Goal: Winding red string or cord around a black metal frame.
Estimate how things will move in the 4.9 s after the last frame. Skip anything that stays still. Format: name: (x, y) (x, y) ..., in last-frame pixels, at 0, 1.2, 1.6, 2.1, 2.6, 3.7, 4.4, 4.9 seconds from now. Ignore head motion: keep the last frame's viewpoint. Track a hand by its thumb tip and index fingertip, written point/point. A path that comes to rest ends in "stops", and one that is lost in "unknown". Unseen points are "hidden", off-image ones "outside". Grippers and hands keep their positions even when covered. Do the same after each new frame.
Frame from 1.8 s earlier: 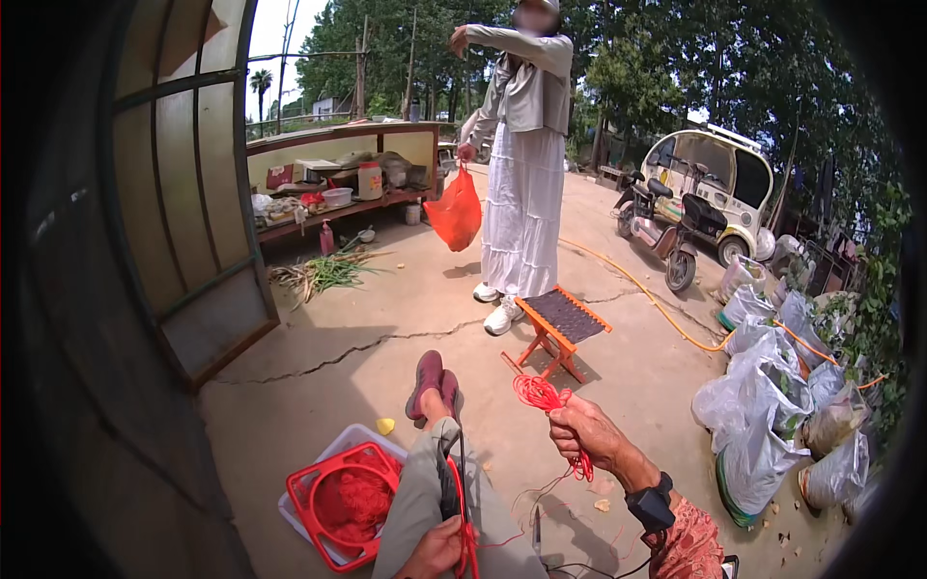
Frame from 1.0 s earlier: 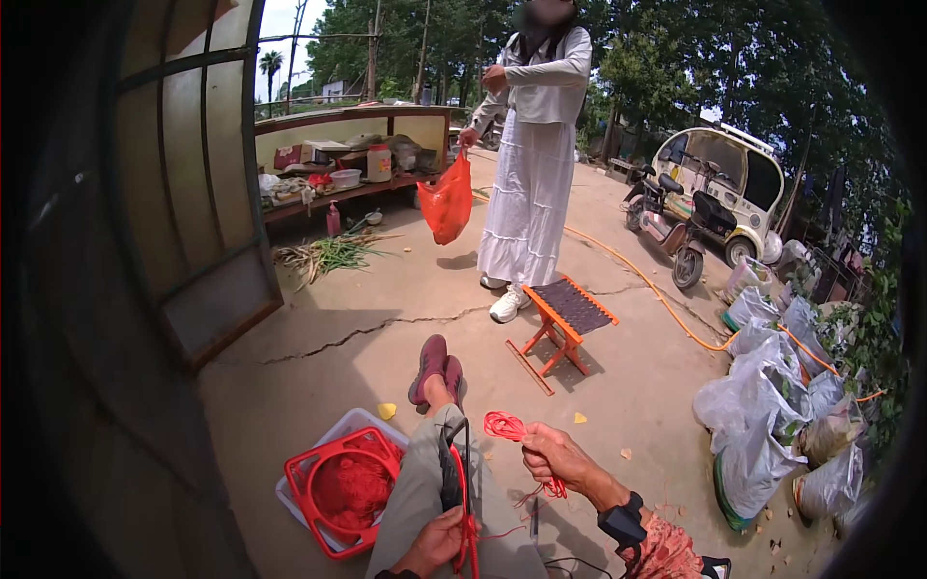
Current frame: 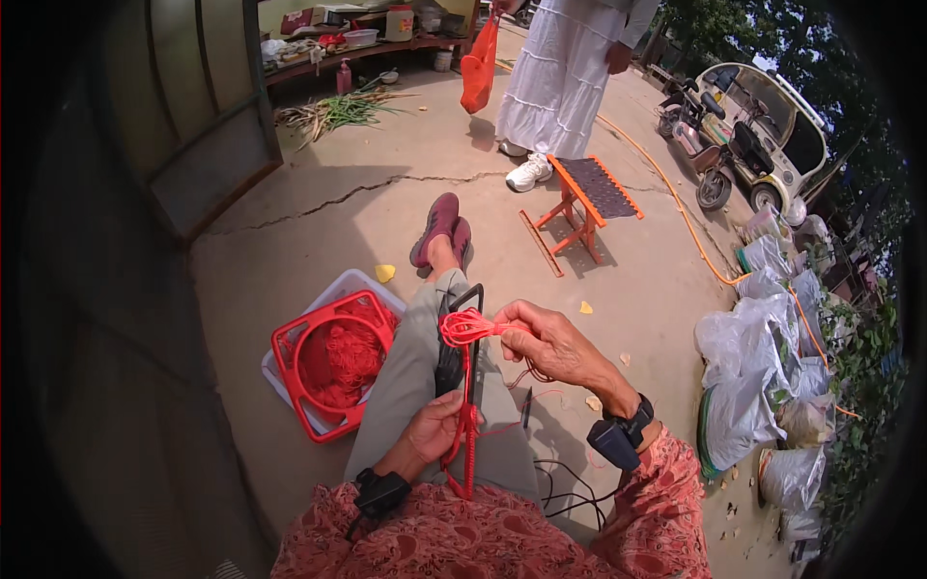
bundle of red cord: (490, 329) (476, 410) (458, 377) (456, 373) (438, 357) (539, 438) (433, 259) (489, 403)
black metal frame with red wrapping: (466, 388) (471, 404) (476, 399) (473, 399) (469, 409) (470, 398) stops
right hand: (504, 332)/(499, 333) (452, 384)/(445, 374) (517, 386)/(515, 382) (488, 405)/(480, 397) (452, 401)/(440, 388) (540, 446)/(533, 458) (433, 269)/(434, 239) (505, 418)/(506, 417)

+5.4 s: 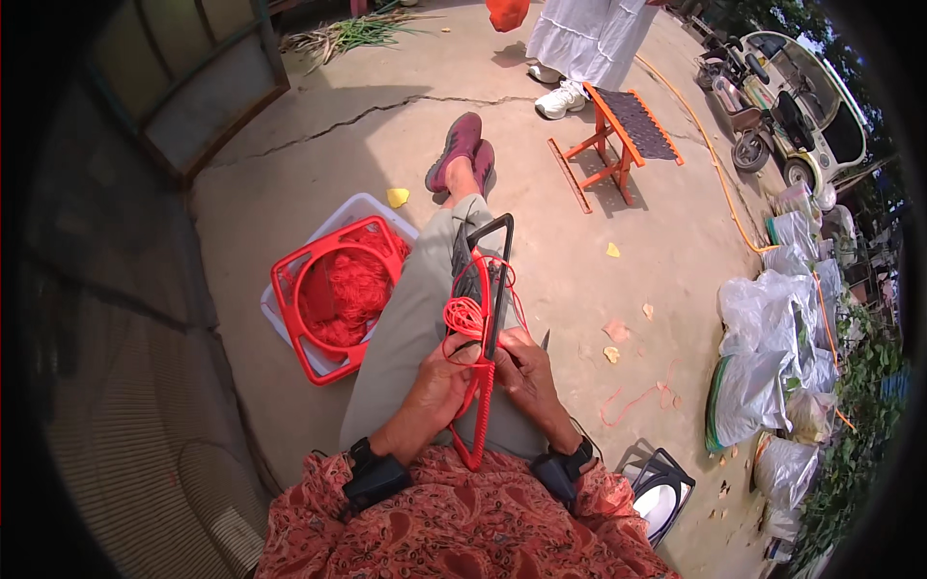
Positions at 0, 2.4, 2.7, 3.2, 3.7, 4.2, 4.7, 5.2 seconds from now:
bundle of red cord: (469, 320) (545, 294) (524, 310) (532, 288) (613, 364) (643, 423) (531, 377) (591, 402)
right hand: (494, 351)/(492, 351) (544, 257)/(541, 267) (510, 275)/(516, 283) (520, 260)/(518, 264) (612, 341)/(599, 324) (638, 421)/(641, 421) (522, 384)/(517, 388) (581, 402)/(577, 402)

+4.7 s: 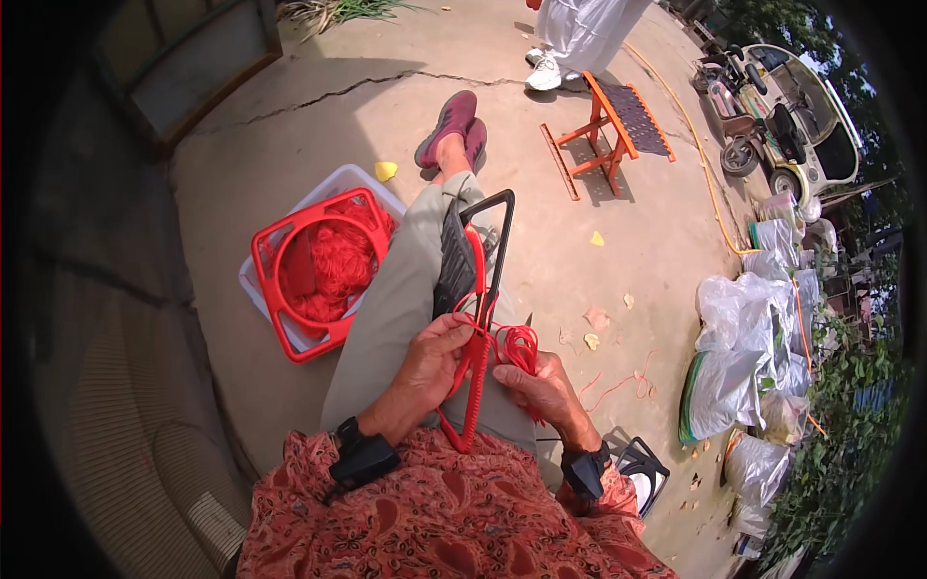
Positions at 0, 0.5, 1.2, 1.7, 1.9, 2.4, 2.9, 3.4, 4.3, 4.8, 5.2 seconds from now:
bundle of red cord: (519, 358) (572, 385) (529, 370) (534, 381) (529, 387) (555, 366) (559, 330) (451, 293) (479, 277) (478, 288) (563, 319)
left hand: (464, 324)/(467, 319) (471, 325)/(475, 316) (467, 319)/(477, 319) (473, 328)/(479, 331) (474, 332)/(480, 333) (464, 324)/(470, 331) (459, 323)/(464, 332) (466, 321)/(470, 321) (470, 324)/(485, 323) (464, 326)/(474, 315) (471, 325)/(480, 310)
right hand: (509, 364)/(504, 368) (563, 385)/(558, 385) (514, 367)/(530, 389) (522, 380)/(535, 400) (516, 390)/(527, 405) (550, 361)/(539, 377) (559, 325)/(546, 326) (473, 285)/(467, 263) (499, 284)/(508, 277) (501, 336)/(494, 334) (607, 297)/(594, 309)

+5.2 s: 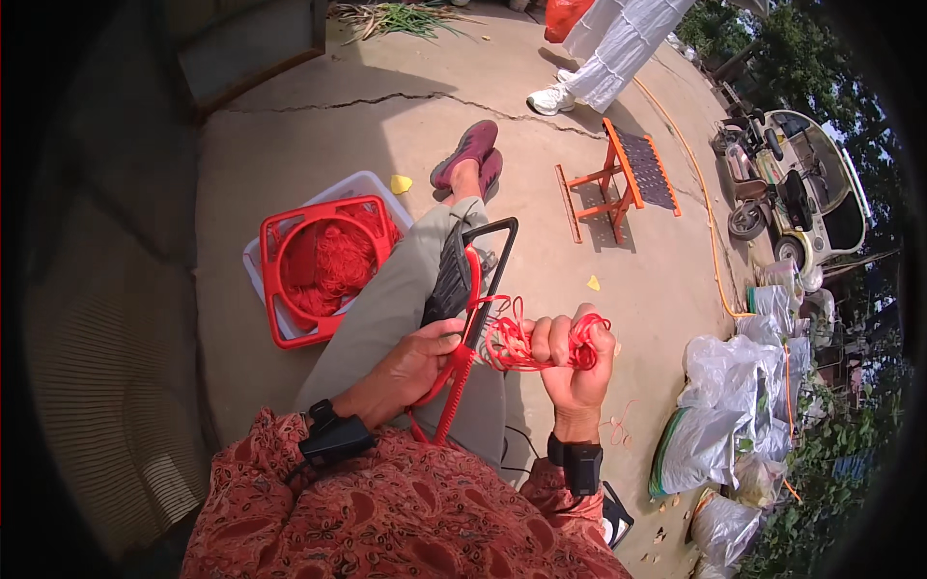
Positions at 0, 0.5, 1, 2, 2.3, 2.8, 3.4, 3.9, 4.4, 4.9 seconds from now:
bundle of red cord: (547, 343) (691, 419) (506, 375) (508, 376) (491, 380) (502, 433) (500, 349) (498, 397) (459, 389) (579, 334)
left hand: (460, 337)/(471, 326) (461, 336)/(476, 321) (452, 339)/(465, 329) (458, 339)/(468, 334) (460, 340)/(472, 337) (455, 334)/(469, 339) (456, 335)/(466, 341) (457, 337)/(465, 341) (455, 338)/(467, 341) (456, 336)/(472, 348)
right hand: (592, 327)/(578, 337) (682, 408)/(686, 410) (503, 385)/(500, 383) (494, 370)/(488, 374) (466, 381)/(470, 389) (482, 436)/(482, 428) (477, 346)/(483, 346) (477, 394)/(477, 396) (445, 404)/(436, 388) (573, 336)/(574, 324)

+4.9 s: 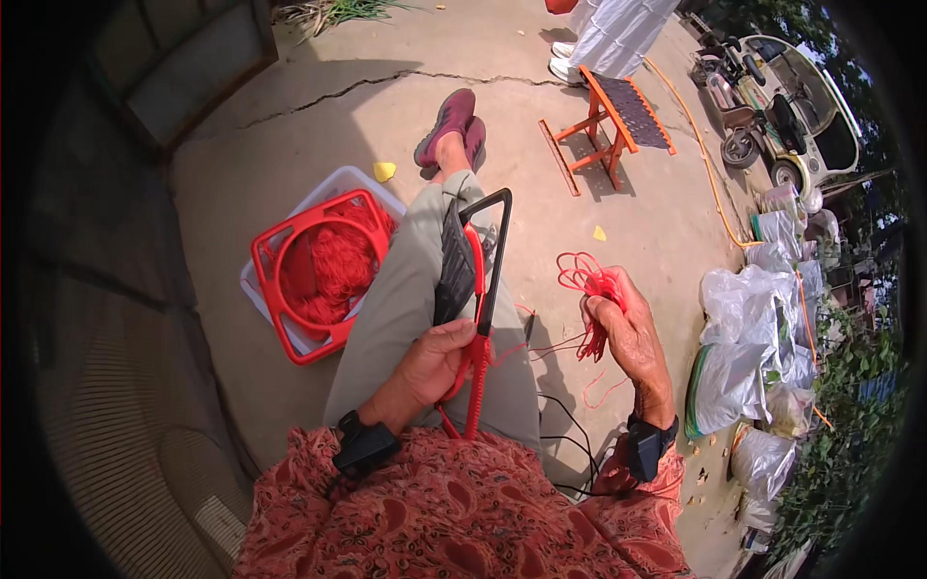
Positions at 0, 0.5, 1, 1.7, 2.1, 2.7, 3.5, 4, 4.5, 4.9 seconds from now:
bundle of red cord: (595, 300) (513, 289) (458, 314) (452, 322) (443, 318) (438, 294) (659, 345) (577, 369) (599, 360) (531, 347)
left hand: (469, 324)/(487, 332) (463, 321)/(482, 321) (465, 320)/(475, 307) (470, 321)/(476, 308) (474, 325)/(485, 315) (475, 324)/(477, 304) (471, 325)/(473, 298) (466, 324)/(472, 304) (467, 324)/(475, 313) (471, 324)/(481, 316)
right hand: (590, 303)/(588, 290) (516, 280)/(509, 282) (480, 322)/(470, 317) (523, 360)/(524, 366) (467, 313)/(475, 283) (443, 294)/(454, 293) (647, 349)/(648, 346) (582, 356)/(574, 364) (583, 364)/(579, 361) (511, 341)/(508, 356)

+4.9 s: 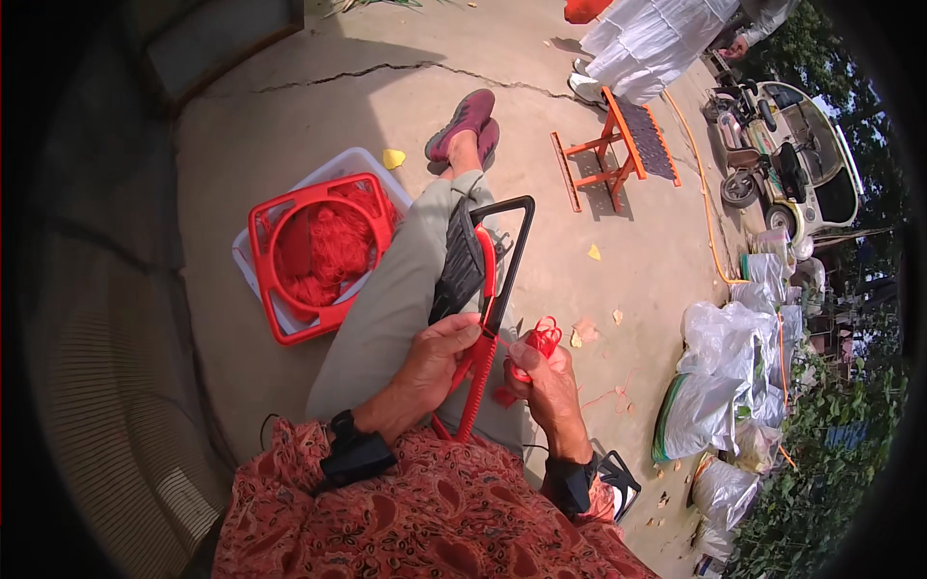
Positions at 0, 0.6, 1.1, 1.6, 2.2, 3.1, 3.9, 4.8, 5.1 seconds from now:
bundle of red cord: (532, 355) (532, 367) (522, 338) (540, 354) (542, 303) (481, 302) (460, 303) (489, 292) (487, 301)
right hand: (513, 347)/(506, 361) (528, 350)/(524, 361) (496, 336)/(498, 337) (562, 329)/(548, 327) (551, 294)/(540, 293) (490, 326)/(490, 308) (475, 285)/(471, 273) (506, 333)/(500, 323) (515, 336)/(509, 333)

